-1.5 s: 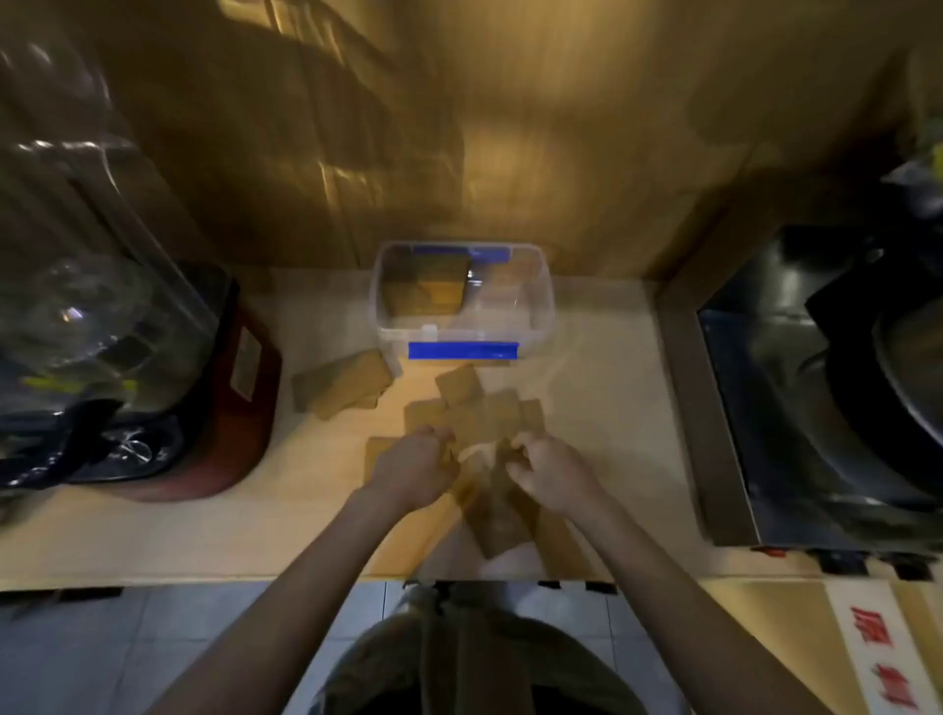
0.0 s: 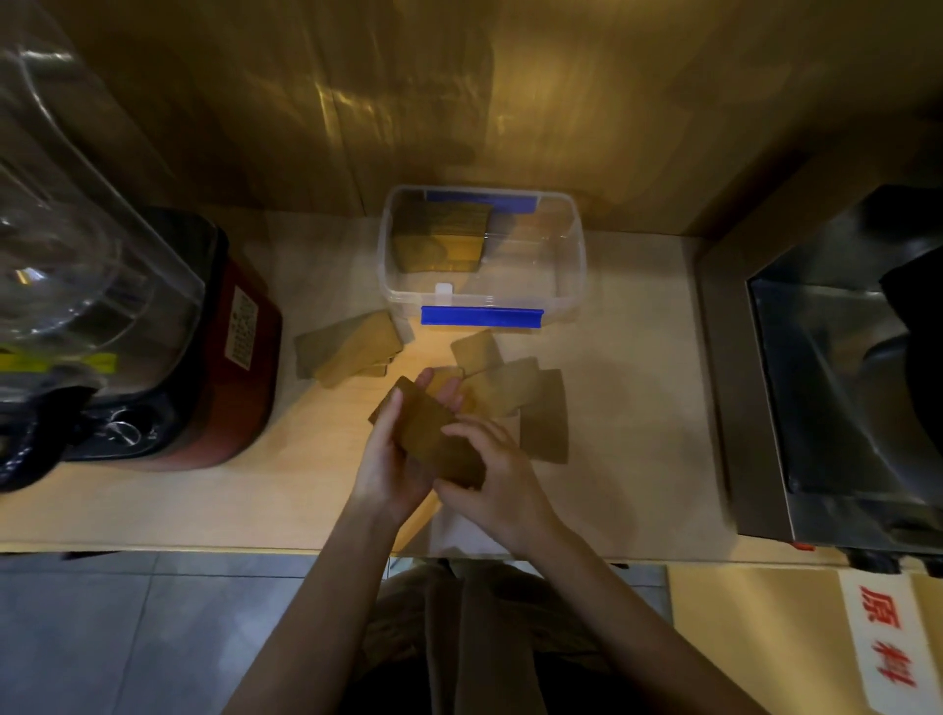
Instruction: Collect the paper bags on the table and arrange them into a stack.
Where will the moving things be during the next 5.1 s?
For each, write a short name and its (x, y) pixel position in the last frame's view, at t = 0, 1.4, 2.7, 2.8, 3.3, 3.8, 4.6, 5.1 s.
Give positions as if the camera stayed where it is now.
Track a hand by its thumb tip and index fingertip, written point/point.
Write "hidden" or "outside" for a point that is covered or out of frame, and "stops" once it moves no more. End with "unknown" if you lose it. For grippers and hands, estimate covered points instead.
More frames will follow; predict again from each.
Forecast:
stack of brown paper bags: (432, 433) (387, 484) (391, 478) (406, 476) (423, 495) (413, 504) (367, 507) (370, 500)
brown paper bag: (501, 388) (431, 401) (414, 430) (414, 441) hidden hidden hidden hidden
brown paper bag: hidden hidden (506, 486) (506, 486) (506, 486) (501, 476) (414, 440) (418, 441)
brown paper bag: (448, 388) (448, 388) (448, 388) (448, 388) (448, 388) (448, 388) (395, 426) (404, 429)
left hand: (409, 390)/(442, 373) (349, 427)/(389, 421) (345, 415)/(420, 408) (370, 422)/(435, 412) (441, 450)/(453, 461) (407, 449)/(430, 454) (336, 454)/(379, 454) (341, 447)/(383, 449)
right hand: (432, 480)/(438, 424) (424, 428)/(444, 391) (408, 476)/(434, 414) (410, 487)/(430, 431) (439, 509)/(438, 499) (507, 519)/(526, 486) (427, 471)/(435, 439) (437, 475)/(448, 442)

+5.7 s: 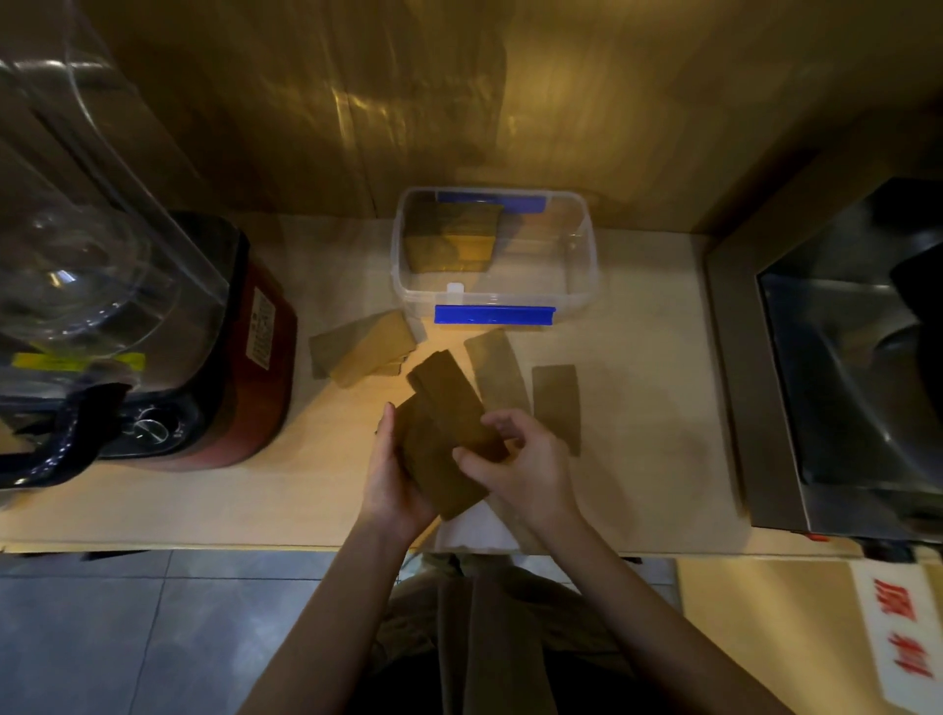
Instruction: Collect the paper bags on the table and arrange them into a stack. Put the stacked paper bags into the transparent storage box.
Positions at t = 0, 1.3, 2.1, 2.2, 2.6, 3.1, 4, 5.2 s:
stack of brown paper bags: (438, 461) (456, 430) (433, 426) (433, 426) (439, 433) (453, 449) (493, 436) (488, 432)
brown paper bag: (498, 373) (498, 373) (498, 373) (473, 370) hidden hidden hidden hidden
brown paper bag: (557, 407) (555, 400) (494, 364) (494, 365) (478, 366) (452, 424) hidden hidden
left hand: (393, 407)/(454, 402) (470, 402)/(479, 399) (441, 395)/(451, 392) (441, 394)/(451, 392) (421, 392)/(455, 394) (468, 429)/(483, 425) (469, 453)/(471, 418) (444, 439)/(443, 409)
right hand: (456, 450)/(477, 421) (535, 430)/(581, 391) (481, 399)/(506, 367) (484, 401)/(506, 371) (464, 410)/(491, 365) (453, 478)/(462, 427) (533, 455)/(524, 426) (530, 443)/(528, 409)

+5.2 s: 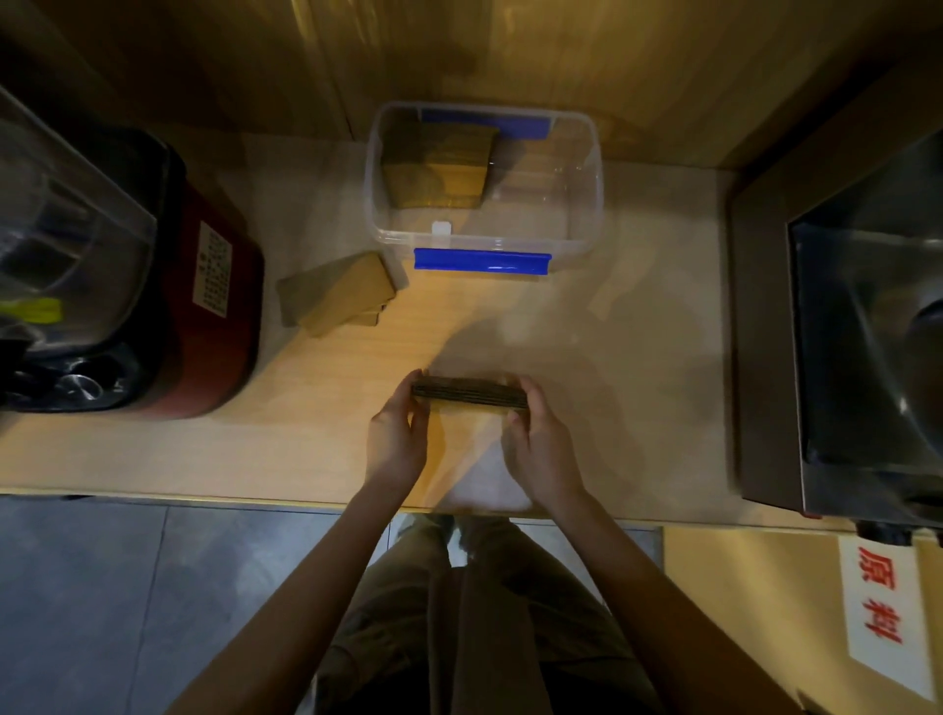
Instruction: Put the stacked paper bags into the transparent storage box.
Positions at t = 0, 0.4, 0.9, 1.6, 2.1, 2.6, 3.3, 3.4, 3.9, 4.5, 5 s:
stack of brown paper bags: (469, 392) (434, 366) (334, 294) (333, 292) (339, 310) (432, 353) (462, 360) (464, 357) (462, 366) (463, 358) (458, 244)
left hand: (420, 398)/(421, 365) (382, 374)/(385, 377) (283, 308)/(291, 323) (296, 305)/(275, 300) (316, 323)/(291, 307) (403, 379)/(385, 335) (432, 386)/(409, 320) (430, 382)/(407, 318) (423, 385)/(405, 327) (422, 371)/(426, 337) (409, 259)/(415, 222)
right hand: (513, 406)/(513, 369) (471, 369)/(474, 349) (379, 279)/(375, 286) (364, 280)/(367, 262) (373, 308)/(370, 299) (465, 382)/(462, 335) (477, 392)/(523, 329) (488, 382)/(521, 328) (492, 387)/(512, 333) (502, 379)/(499, 337) (505, 259)/(496, 223)

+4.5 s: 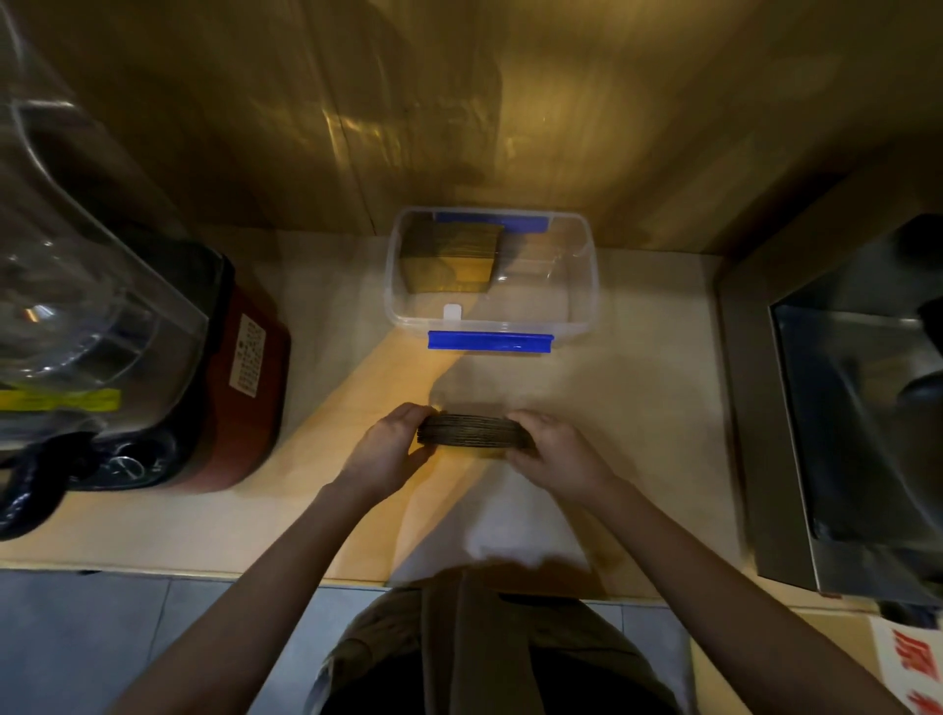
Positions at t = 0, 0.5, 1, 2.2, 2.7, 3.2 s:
stack of brown paper bags: (473, 432) (469, 331) (452, 277) stops
left hand: (434, 446)/(438, 412) (424, 344)/(429, 311) (413, 290)/(415, 257) (408, 296)/(416, 256) (421, 292)/(420, 242) (424, 286)/(419, 238)
right hand: (511, 452)/(507, 412) (511, 344)/(502, 312) (485, 289)/(484, 258) (466, 286)/(471, 249) (521, 251)/(489, 260) (520, 244)/(491, 258)

